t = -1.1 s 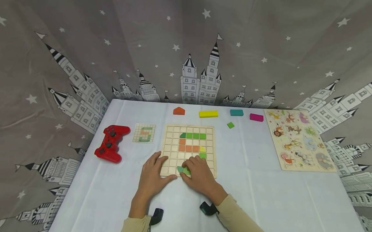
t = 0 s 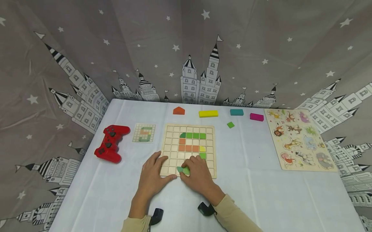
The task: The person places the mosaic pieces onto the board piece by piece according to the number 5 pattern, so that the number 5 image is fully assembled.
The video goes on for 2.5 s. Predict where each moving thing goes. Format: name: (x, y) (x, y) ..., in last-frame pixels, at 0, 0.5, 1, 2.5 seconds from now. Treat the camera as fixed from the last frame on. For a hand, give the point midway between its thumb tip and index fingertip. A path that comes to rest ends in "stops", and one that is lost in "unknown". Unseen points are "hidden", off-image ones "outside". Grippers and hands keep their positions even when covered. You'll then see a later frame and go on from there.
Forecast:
light green square mosaic piece: (231, 125) (231, 125) (231, 125) (181, 162)
right hand: (175, 169) (192, 150) (225, 128) (176, 163)

